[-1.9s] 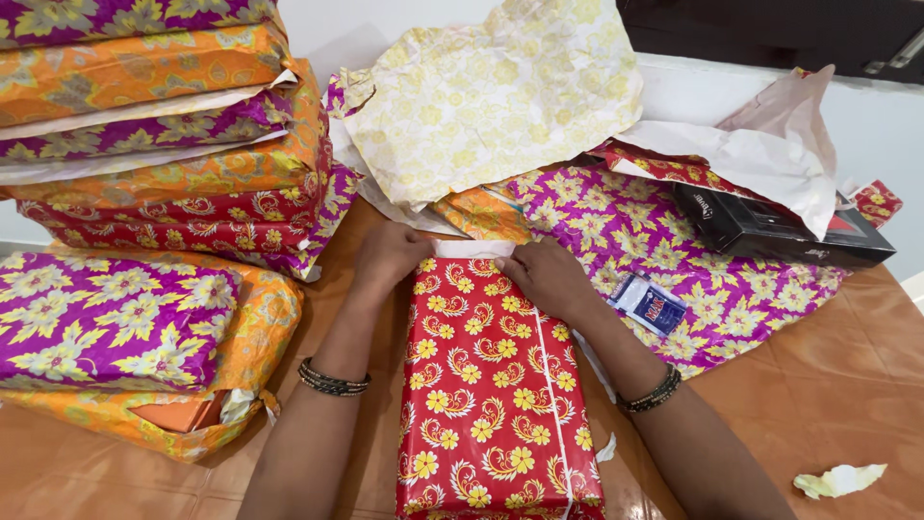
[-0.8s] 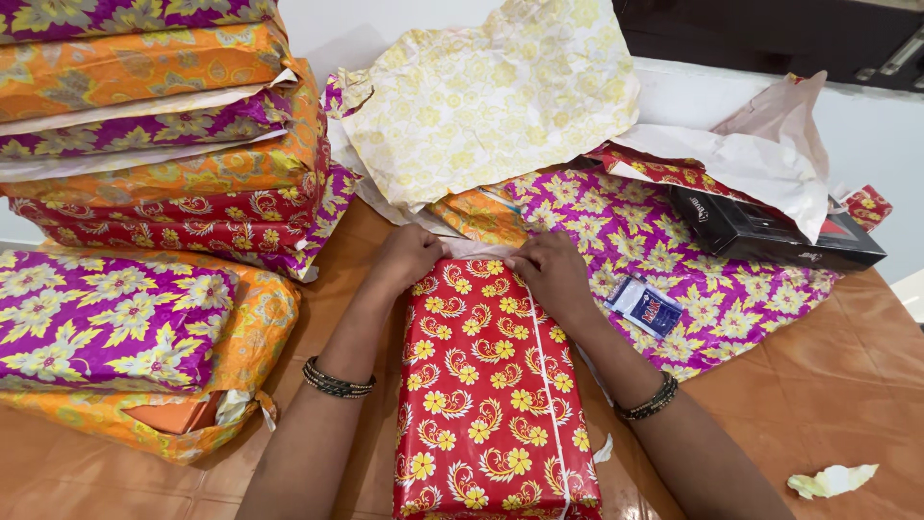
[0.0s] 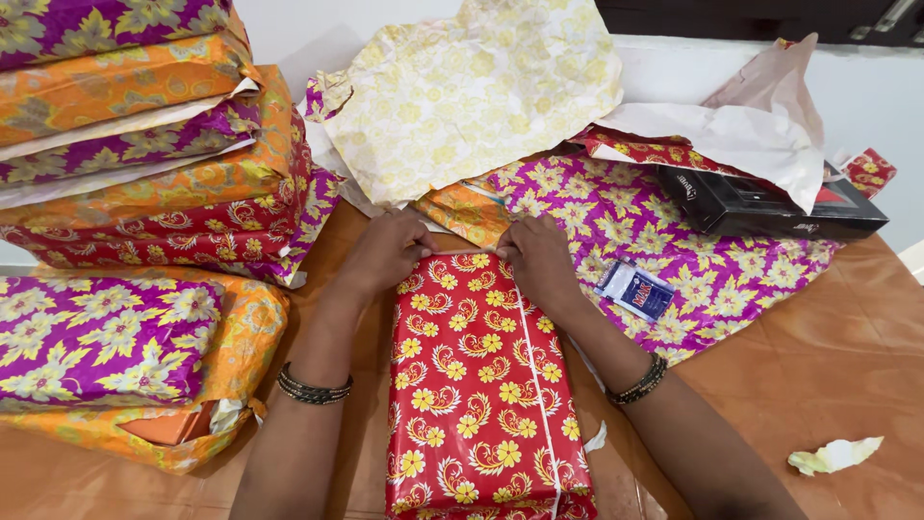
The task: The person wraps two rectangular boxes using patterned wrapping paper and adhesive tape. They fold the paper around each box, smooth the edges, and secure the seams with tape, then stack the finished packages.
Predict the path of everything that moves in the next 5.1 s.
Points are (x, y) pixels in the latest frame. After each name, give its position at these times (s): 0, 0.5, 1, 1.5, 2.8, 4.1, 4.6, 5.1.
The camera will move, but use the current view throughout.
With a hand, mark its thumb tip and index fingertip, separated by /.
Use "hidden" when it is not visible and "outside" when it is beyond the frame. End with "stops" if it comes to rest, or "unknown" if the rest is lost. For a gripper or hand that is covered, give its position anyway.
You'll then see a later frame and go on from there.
box wrapped in red floral paper: (484, 383) (486, 384) (481, 386) (483, 387) (465, 353) (450, 346) stops
left hand: (420, 250)/(429, 248) (428, 262)/(442, 257) (458, 259)/(446, 253) (476, 301)/(482, 257) (429, 265)/(427, 231) stops
right hand: (499, 249)/(505, 248) (504, 257)/(497, 254) (505, 260)/(494, 262) (504, 263)/(495, 264) (575, 502)/(544, 452) (433, 519)/(402, 506) outside/(437, 491) outside/(406, 500)

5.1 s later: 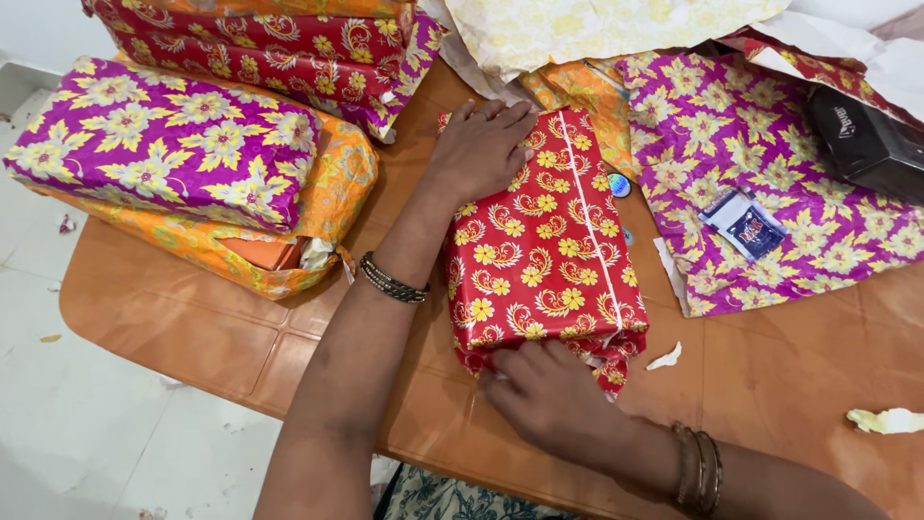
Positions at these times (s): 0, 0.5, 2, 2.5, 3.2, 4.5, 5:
box wrapped in red floral paper: (543, 238) (544, 240) (534, 235) (541, 238) (541, 232) (535, 245) (638, 165)
left hand: (527, 154)/(531, 114) (527, 152)/(531, 112) (528, 153)/(531, 111) (528, 153)/(531, 112) (528, 153)/(531, 111) (511, 137)/(506, 121) (489, 86)/(509, 72)
right hand: (494, 408)/(485, 375) (506, 400)/(492, 373) (570, 350)/(546, 333) (497, 432)/(478, 399) (541, 428)/(513, 361) (547, 373)/(545, 326) (798, 193)/(748, 166)

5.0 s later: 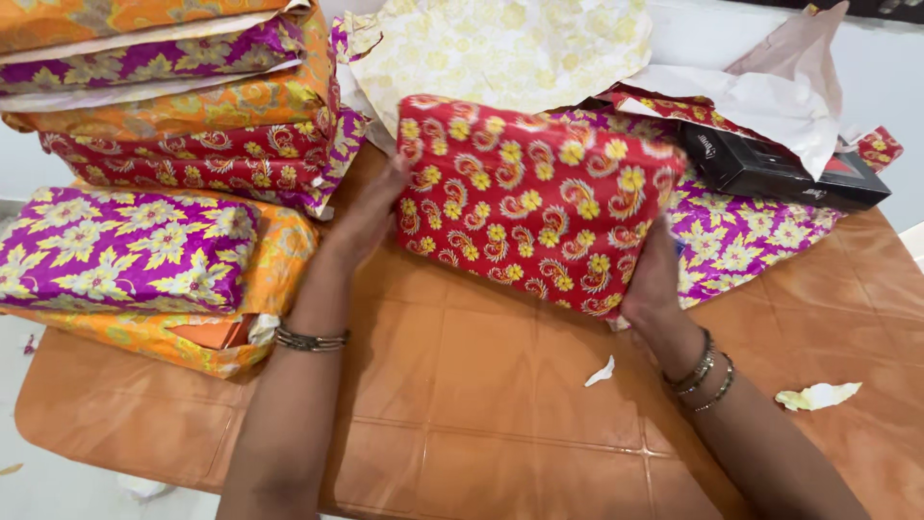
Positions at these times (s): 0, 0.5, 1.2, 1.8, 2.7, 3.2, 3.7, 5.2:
box wrapped in red floral paper: (531, 205) (525, 211) (530, 213) (530, 213) (527, 207) (515, 199) (419, 20) outside
left hand: (393, 162)/(418, 148) (421, 172)/(428, 170) (405, 174)/(428, 177) (411, 185)/(428, 210) (403, 194)/(425, 209) (392, 182)/(412, 197) (189, 88)/(203, 61) (111, 73)/outside
right hand: (659, 207)/(620, 192) (641, 220)/(638, 201) (625, 223)/(624, 200) (628, 226)/(613, 209) (624, 222)/(603, 211) (607, 235)/(603, 209) (610, 79)/(570, 59) (423, 158)/(423, 151)

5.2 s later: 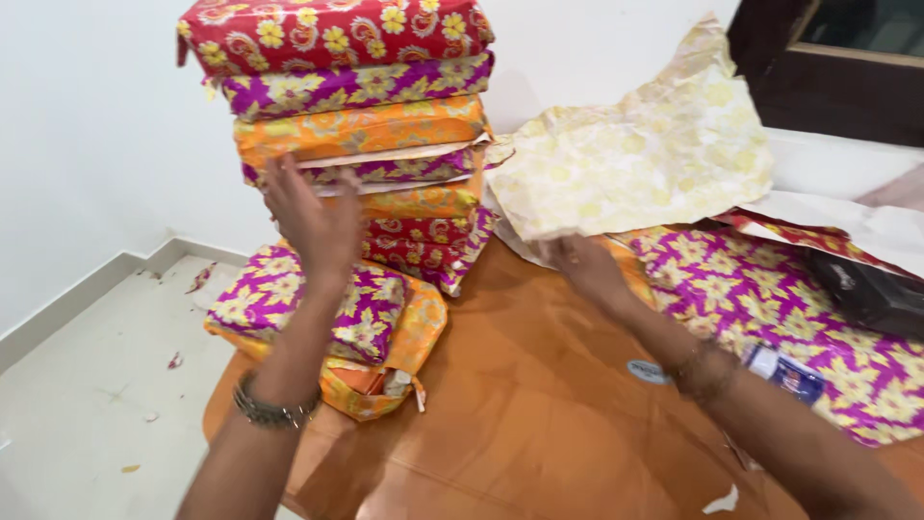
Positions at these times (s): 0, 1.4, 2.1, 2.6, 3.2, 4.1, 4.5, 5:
red floral wrapping sheet with white back: (845, 231) (878, 239) (908, 161) (867, 283) (738, 276) (631, 451) (613, 437) (620, 443)
left hand: (345, 169)/(278, 154) (667, 411)/(670, 385) (660, 387)/(659, 367) (574, 280)/(592, 275) (516, 260)/(538, 248) (507, 379)/(511, 349) (491, 504)/(480, 397) (672, 484)/(687, 402)
right hand: (546, 247)/(545, 240) (802, 247)/(805, 223) outside outside outside (841, 417)/(841, 402) (836, 421)/(836, 408) outside

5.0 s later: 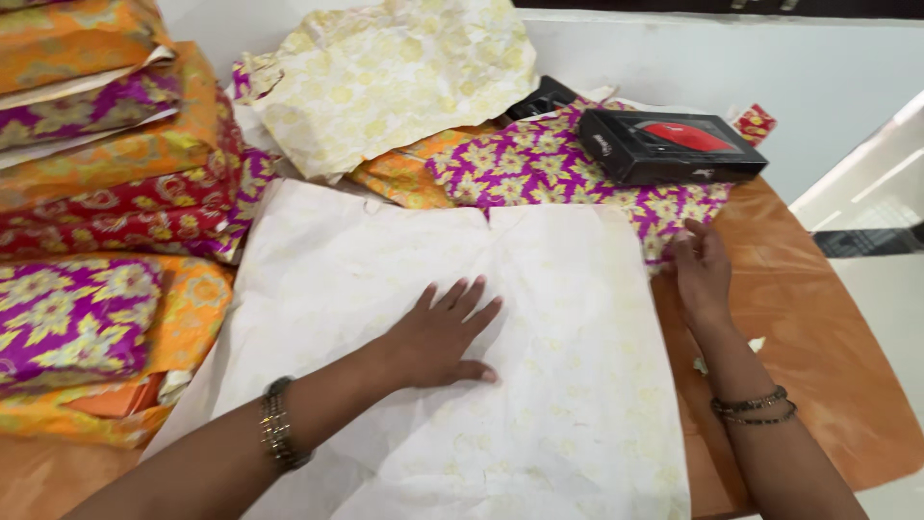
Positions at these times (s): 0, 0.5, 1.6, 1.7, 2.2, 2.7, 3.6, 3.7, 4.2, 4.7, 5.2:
black box with red graphic: (671, 144) (671, 144) (671, 144) (629, 115) (647, 117) (466, 121) (444, 362) (441, 369) (443, 371) (444, 375) (449, 368)
small blue and white packet: (517, 268) (517, 268) (517, 268) (517, 268) (517, 268) (478, 254) (391, 195) stops
left hand: (488, 381)/(492, 301) (512, 361)/(514, 298) (514, 363)/(514, 301) (515, 363)/(514, 301) (511, 359)/(510, 299) (502, 320)/(491, 243) (370, 230)/(392, 240) (385, 238)/(397, 247) (414, 260)/(400, 248) (417, 271)/(402, 253) (418, 269)/(403, 229)
right hand: (676, 236)/(674, 229) (678, 165)/(673, 160) (728, 128)/(720, 125) (671, 125)/(678, 111) (593, 141)/(619, 101) (639, 257)/(715, 207) (540, 489)/(502, 487) (525, 485)/(482, 488) (526, 506)/(481, 497) (515, 509)/(475, 511) (536, 399)/(518, 346)

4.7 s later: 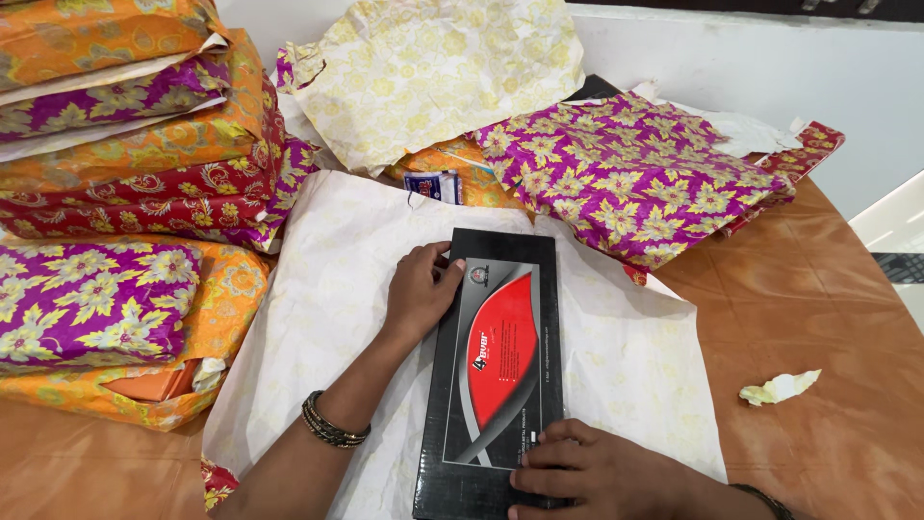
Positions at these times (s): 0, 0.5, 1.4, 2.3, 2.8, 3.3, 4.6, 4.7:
red floral wrapping sheet with white back: (469, 358) (469, 358) (469, 358) (483, 362) (483, 360) (562, 380) stops
black box with red graphic: (492, 373) (495, 365) (494, 363) (472, 365) (468, 365) (472, 363) hidden hidden
left hand: (463, 264)/(448, 245) (464, 262)/(450, 221) (324, 250)/(311, 242) (301, 325)/(287, 299) (275, 326)/(271, 321) (346, 310)/(357, 257) outside/(521, 468) outside/(507, 484)
right hand: (553, 514)/(513, 512) (578, 405)/(564, 349) (561, 307)/(569, 286) (540, 386)/(533, 311) (538, 385)/(531, 311) (542, 383)/(533, 311) (560, 308)/(552, 284) (561, 307)/(553, 285)

